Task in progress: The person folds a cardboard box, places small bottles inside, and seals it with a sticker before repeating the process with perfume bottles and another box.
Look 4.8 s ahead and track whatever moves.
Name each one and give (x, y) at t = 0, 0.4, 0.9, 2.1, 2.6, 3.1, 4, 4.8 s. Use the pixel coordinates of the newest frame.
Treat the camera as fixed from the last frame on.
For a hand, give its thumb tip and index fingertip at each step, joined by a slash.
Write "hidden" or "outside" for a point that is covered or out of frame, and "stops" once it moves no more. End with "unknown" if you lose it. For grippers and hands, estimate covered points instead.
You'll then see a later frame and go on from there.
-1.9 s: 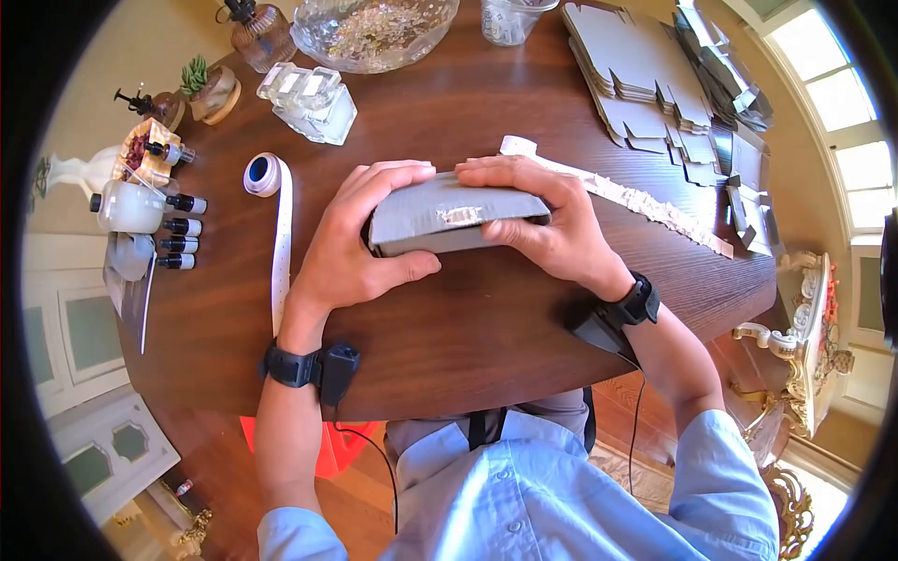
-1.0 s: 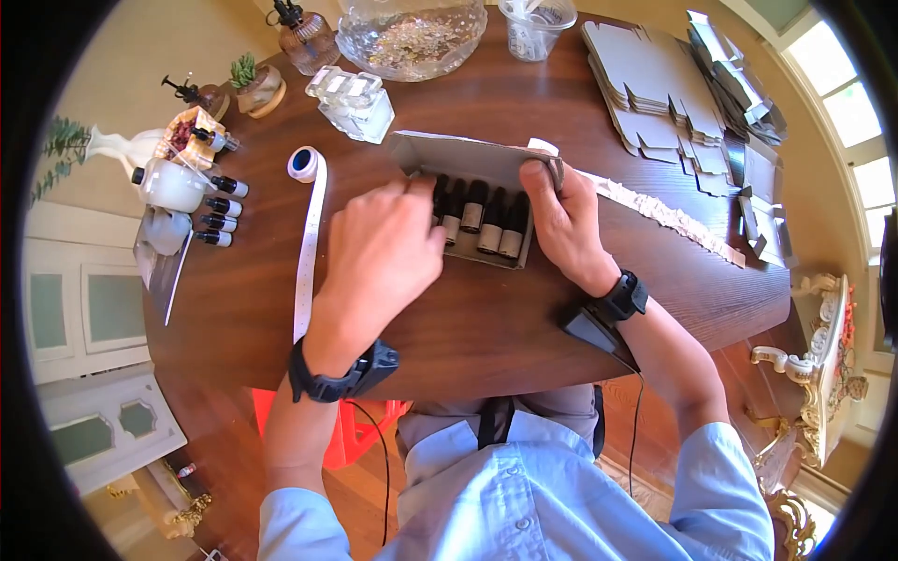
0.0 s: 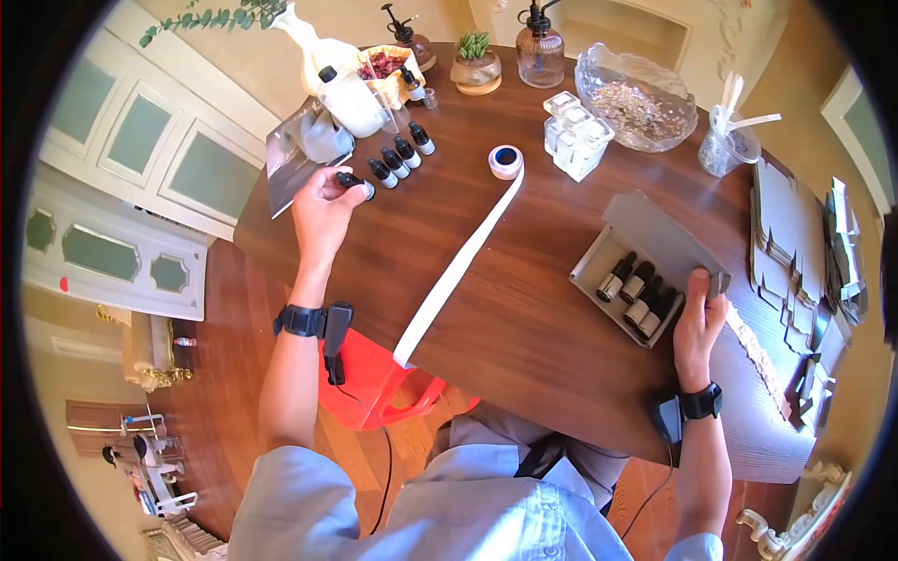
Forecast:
small dark bottle with black cap: (616, 276) (616, 276) (620, 276) (419, 162) stops
small dark bottle with black cap: (637, 280) (637, 280) (637, 280) (637, 280) (637, 280) (637, 280) (465, 122) (447, 136)
left hand: (363, 187)/(351, 172) (372, 190)/(352, 167) (619, 287)/(622, 266) (431, 171)/(417, 152) (427, 168)/(410, 142) (571, 239)/(571, 223) (472, 132)/(465, 111) (434, 134)/(448, 122)

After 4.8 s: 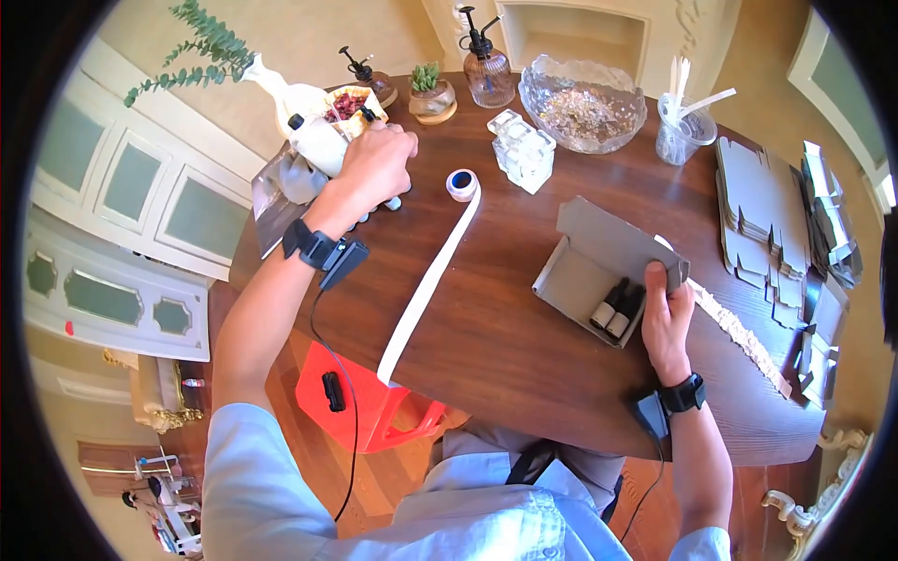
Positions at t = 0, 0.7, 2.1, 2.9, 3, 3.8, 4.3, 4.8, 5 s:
gray cardboard box: (608, 271) (621, 257) (613, 275) (618, 270) (629, 264) (618, 278) (621, 269) (614, 278) (615, 280)
small dark bottle with black cap: (610, 304) (629, 295) (369, 205) stops
small dark bottle with black cap: (624, 313) (624, 313) (624, 313) (641, 310) (648, 312) (605, 295) (467, 255) (358, 226) (354, 219)
left hand: (393, 168)/(405, 155) (619, 318)/(618, 290) (371, 207)/(355, 190) (637, 325)/(624, 308) (641, 330)/(628, 311) (585, 281)/(611, 268) (587, 283)/(603, 265) (371, 228)/(354, 219) (366, 222)/(346, 216)

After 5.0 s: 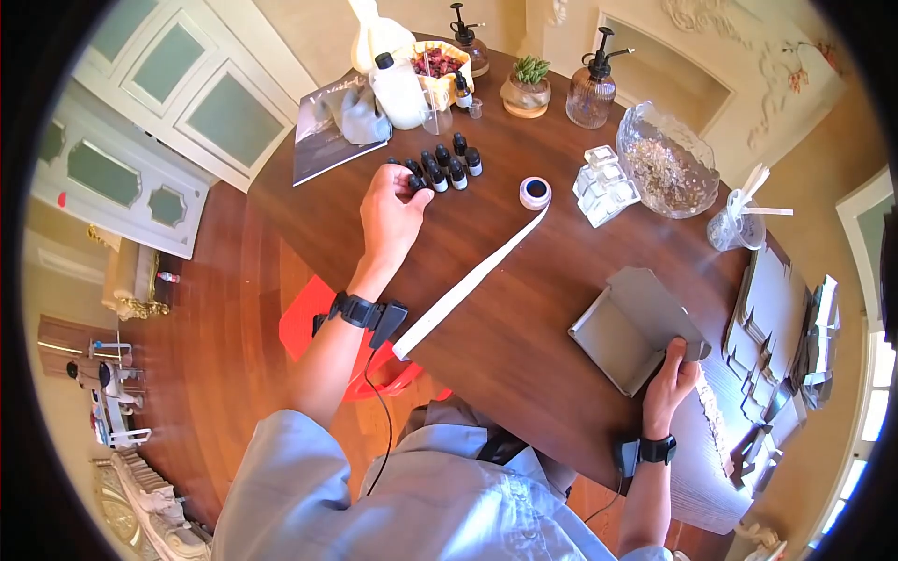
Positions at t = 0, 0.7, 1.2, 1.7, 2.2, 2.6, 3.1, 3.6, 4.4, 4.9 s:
gray cardboard box: (636, 331) (617, 345) (637, 349) (633, 344) (624, 348) (615, 315) (651, 332) (767, 426) (776, 443) (776, 443)
white backing strip with crumpled stickers: (710, 407) (710, 407) (710, 407) (710, 407) (710, 407) (710, 407) (710, 407) (710, 407) (716, 438) (696, 416)
left hand: (427, 193)/(410, 180) (588, 321)/(583, 283) (607, 310)/(609, 307) (605, 309)/(611, 293) (613, 310)/(614, 285) (603, 293)/(601, 294) (628, 300)/(620, 309) (721, 399)/(711, 403) (710, 415)/(717, 424) (682, 396)/(697, 408)
right hand: (678, 338)/(666, 343) (678, 343)/(668, 337) (691, 346)/(679, 339) (698, 336)/(683, 336) (670, 358)/(669, 352) (691, 377)/(673, 361) (711, 420)/(687, 396) (757, 495)/(748, 481) (737, 491)/(736, 491) (664, 433)/(685, 432)

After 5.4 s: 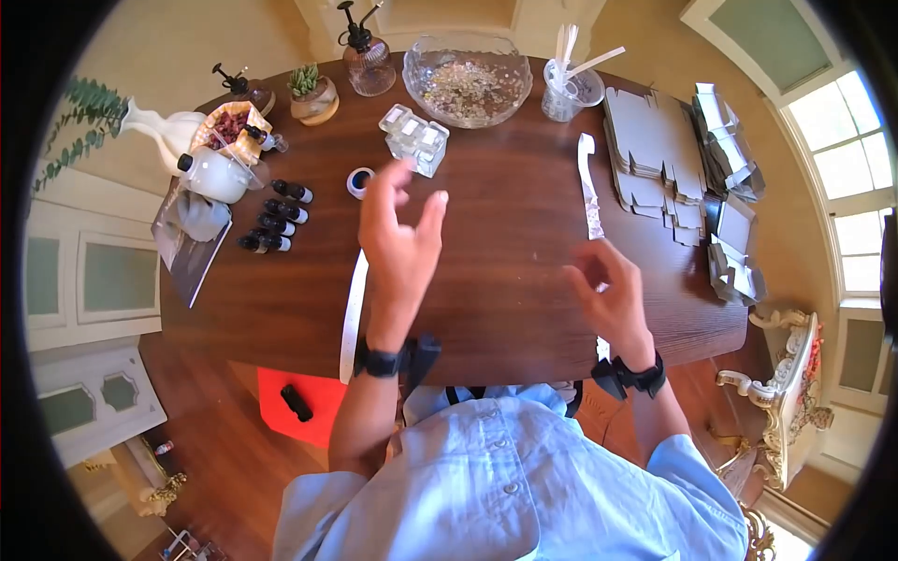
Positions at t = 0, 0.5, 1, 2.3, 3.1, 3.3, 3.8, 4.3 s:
white backing strip with crumpled stickers: (595, 231) (595, 212) stops
bunch of clear glass perfume bottles: (414, 139) (422, 134) (511, 228) (523, 211) stops
small white sticker: hidden hidden (530, 255) (532, 237) (544, 236) stops
left hand: (442, 196)/(411, 164) (447, 152)/(374, 106) (530, 258)/(505, 182) (535, 245)/(521, 166) stops
right hand: (566, 272)/(577, 257) (525, 295)/(526, 286) (539, 266)/(544, 249) (540, 247)/(545, 235) (540, 247)/(548, 235) (540, 246)/(549, 235) (542, 247)/(543, 230) (540, 247)/(543, 237)

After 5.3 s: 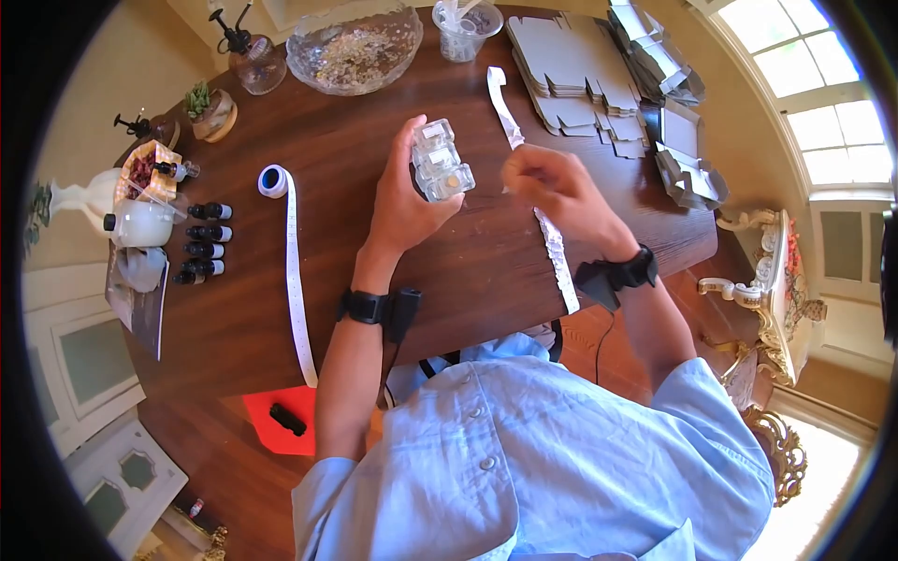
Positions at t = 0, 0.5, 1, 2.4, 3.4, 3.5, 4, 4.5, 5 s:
small white sticker: (507, 188) (564, 224) (546, 225) hidden hidden hidden hidden hidden hidden
right hand: (515, 186)/(513, 188) (570, 229)/(568, 226) (555, 226)/(563, 224) (468, 182)/(464, 172) (563, 217)/(563, 220) (567, 221)/(567, 224) (553, 222)/(561, 219) (563, 225)/(564, 228) (556, 226)/(564, 230)

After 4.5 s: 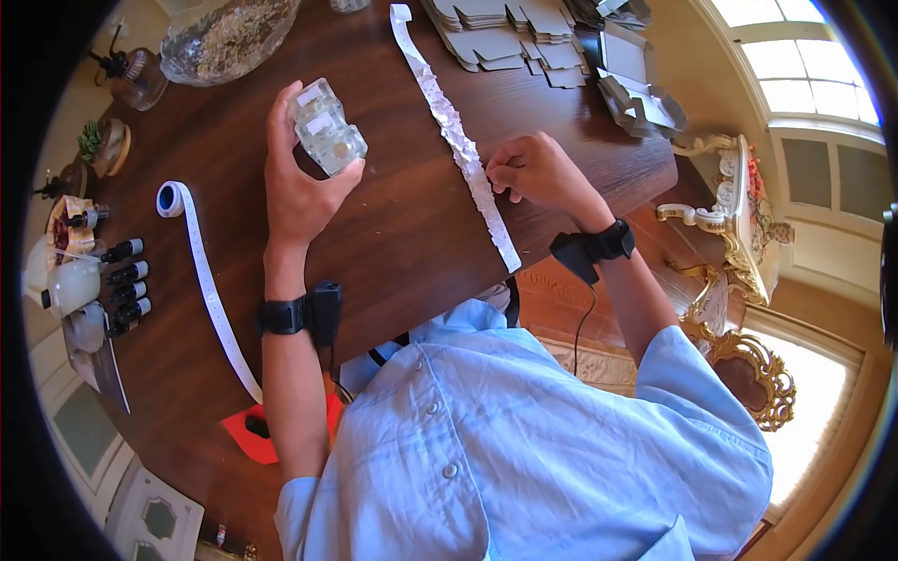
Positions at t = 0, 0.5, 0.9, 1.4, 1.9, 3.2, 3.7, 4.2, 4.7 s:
right hand: (494, 174)/(497, 177) (486, 177)/(496, 179) (489, 169)/(493, 181) (500, 173)/(497, 176) (547, 195)/(534, 198) (485, 184)/(497, 182) (492, 183)/(501, 188) (507, 175)/(504, 177) (478, 166)/(479, 173)

